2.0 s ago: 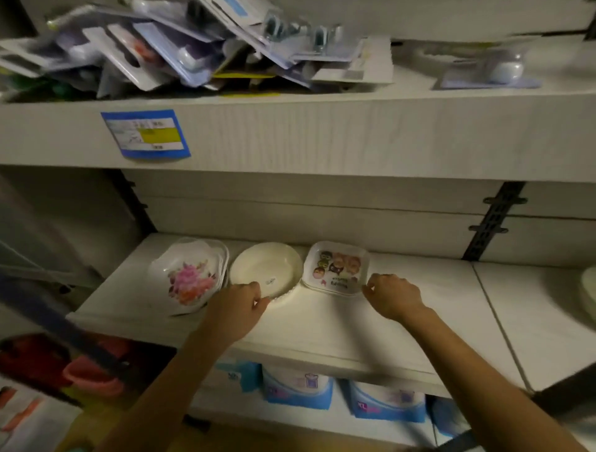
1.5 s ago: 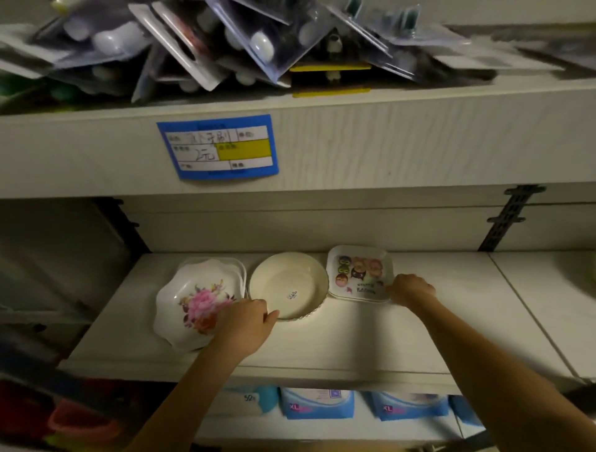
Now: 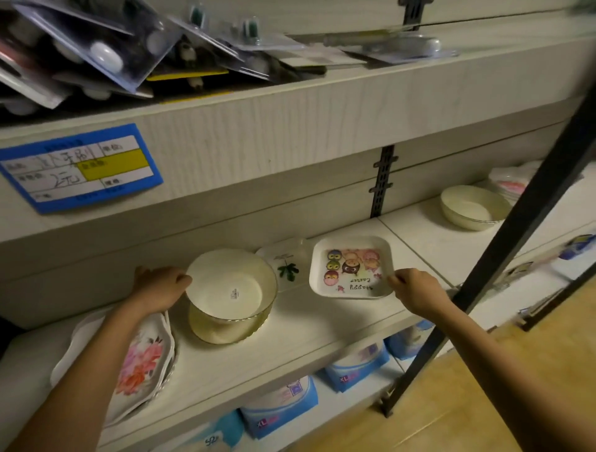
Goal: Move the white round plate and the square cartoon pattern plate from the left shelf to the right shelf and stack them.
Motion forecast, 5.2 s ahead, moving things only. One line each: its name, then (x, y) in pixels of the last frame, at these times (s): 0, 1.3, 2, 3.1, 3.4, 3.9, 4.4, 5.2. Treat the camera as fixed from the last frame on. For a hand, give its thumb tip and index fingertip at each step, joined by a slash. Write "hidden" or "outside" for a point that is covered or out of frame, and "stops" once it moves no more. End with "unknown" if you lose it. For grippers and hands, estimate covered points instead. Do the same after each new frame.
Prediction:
white round plate: (232, 285) (566, 321) (524, 227) (459, 209) (464, 204) stops
square owl cartoon plate: (352, 267) outside outside outside (593, 169) (570, 165) (552, 169) (552, 169)
left hand: (186, 268)/(178, 287) (548, 306)/(566, 332) (522, 221)/(537, 235) (477, 201)/(462, 217) (506, 179)/(490, 191) (547, 168)/(550, 176) (567, 175)/(555, 183) outside
right hand: (386, 273)/(391, 291) outside outside outside outside (591, 155)/(595, 167) (580, 159)/(586, 164) outside/(595, 199)

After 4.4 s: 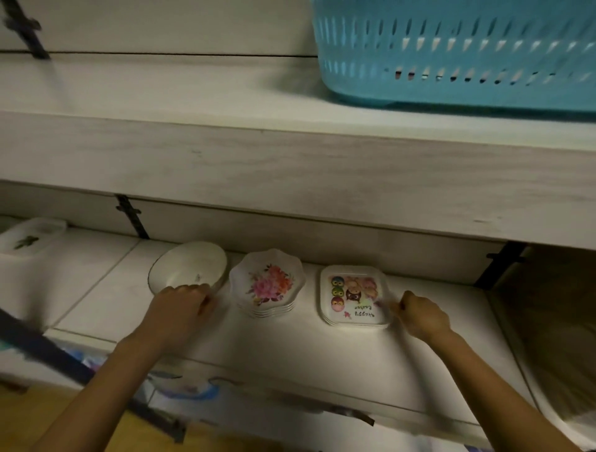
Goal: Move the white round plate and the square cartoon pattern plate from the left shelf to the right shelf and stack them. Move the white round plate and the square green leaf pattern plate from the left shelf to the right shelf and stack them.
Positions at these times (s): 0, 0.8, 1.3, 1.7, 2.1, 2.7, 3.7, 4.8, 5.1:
square green leaf plate: (30, 238) (30, 238) (30, 238) (30, 238) (30, 238) (30, 238) outside outside outside
left hand: (216, 289)/(211, 291) (15, 365)/(6, 377) outside outside outside outside outside outside outside
right hand: (387, 297)/(403, 310) (159, 343)/(165, 331) outside outside outside outside/(23, 236) outside outside outside

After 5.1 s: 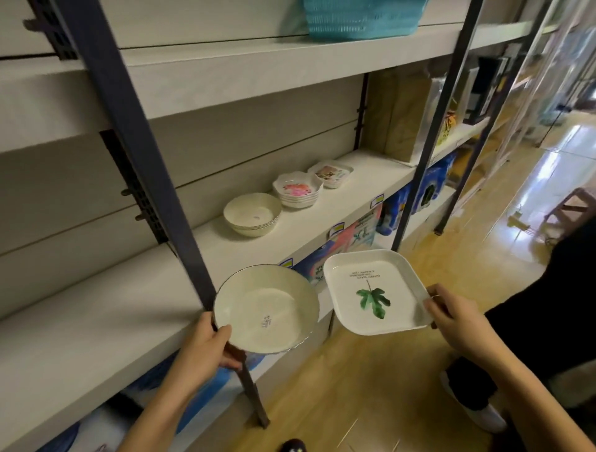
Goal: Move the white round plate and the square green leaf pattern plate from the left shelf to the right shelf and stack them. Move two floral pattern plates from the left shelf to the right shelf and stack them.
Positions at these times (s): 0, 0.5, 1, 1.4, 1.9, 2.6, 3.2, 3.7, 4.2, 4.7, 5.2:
white round plate: (266, 308) (270, 241) (249, 211) (252, 210) stops
square green leaf plate: (378, 292) (361, 219) (332, 187) (330, 185) (343, 163) (330, 171) stops
left hand: (231, 324)/(230, 313) (252, 247)/(246, 246) (241, 218)/(235, 225) (249, 207)/(235, 215) (276, 187)/(272, 196) (304, 179)/(297, 185) (304, 202)/(300, 212) (275, 261)/(263, 271) (176, 430)/(162, 444) outside outside
right hand: (420, 297)/(416, 299) (393, 220)/(390, 225) (355, 182)/(354, 187) (353, 178)/(352, 182) (363, 158)/(361, 162) (346, 157)/(345, 158) (327, 163)/(322, 165) (292, 209)/(279, 212) (222, 314)/(206, 317) (7, 416)/outside outside

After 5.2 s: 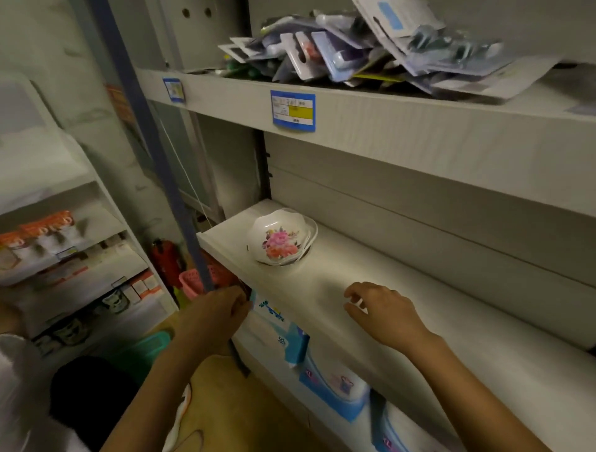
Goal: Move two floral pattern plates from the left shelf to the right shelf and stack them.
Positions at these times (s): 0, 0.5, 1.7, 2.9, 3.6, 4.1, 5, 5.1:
scalloped pink rose plate: (278, 238) (278, 238) (317, 249) outside hidden hidden outside outside
scalloped multicolor floral plate: hidden hidden (278, 240) (386, 342) outside outside outside outside
left hand: (251, 296)/(247, 300) (232, 236)/(227, 241) (258, 228)/(248, 237) (346, 312)/(342, 326) outside outside outside outside
right hand: (343, 296)/(340, 286) (297, 241)/(309, 255) (346, 271)/(337, 284) outside unknown

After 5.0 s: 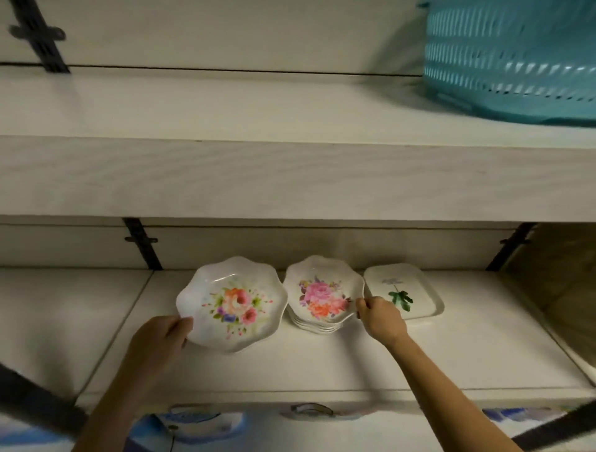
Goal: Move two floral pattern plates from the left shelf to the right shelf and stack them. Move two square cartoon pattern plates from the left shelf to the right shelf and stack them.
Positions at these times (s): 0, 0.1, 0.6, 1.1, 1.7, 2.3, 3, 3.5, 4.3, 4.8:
scalloped pink rose plate: (323, 291) (322, 291) (346, 297) hidden hidden hidden hidden hidden hidden hidden
scalloped multicolor floral plate: (232, 304) (239, 304) (298, 281) (318, 286) (324, 285) stops
left hand: (191, 319)/(187, 345) (199, 319)/(196, 344) (270, 285)/(260, 305) (293, 282)/(288, 301) (239, 321)/(227, 338) outside outside outside outside outside
right hand: (360, 297)/(361, 313) (354, 291)/(358, 310) (379, 305)/(386, 334) (400, 309)/(405, 339) (319, 324)/(326, 334) (83, 418)/(100, 418) outside outside outside outside

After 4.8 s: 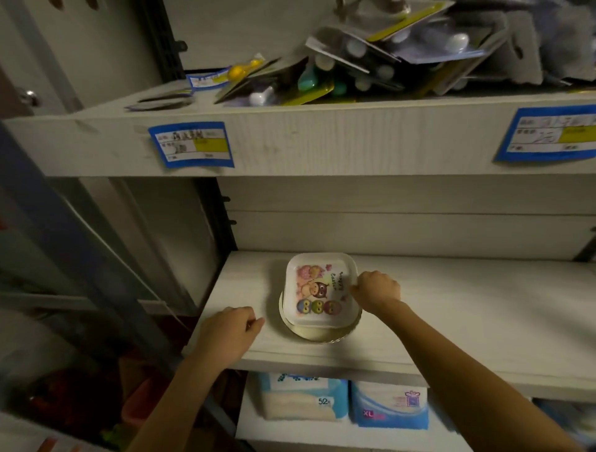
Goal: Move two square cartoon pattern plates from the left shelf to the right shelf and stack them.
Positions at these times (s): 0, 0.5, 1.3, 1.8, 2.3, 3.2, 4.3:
square owl cartoon plate: (320, 290) (370, 283) (442, 323) (576, 370) outside outside outside
square soup bowl cartoon plate: hidden (315, 289) (320, 283) (407, 293) outside outside outside
left hand: (265, 312)/(251, 329) (285, 275)/(274, 288) (291, 263)/(285, 276) (371, 262)/(360, 277) outside outside outside
right hand: (355, 281)/(362, 289) (412, 286)/(422, 308) (490, 336)/(490, 360) outside outside unknown

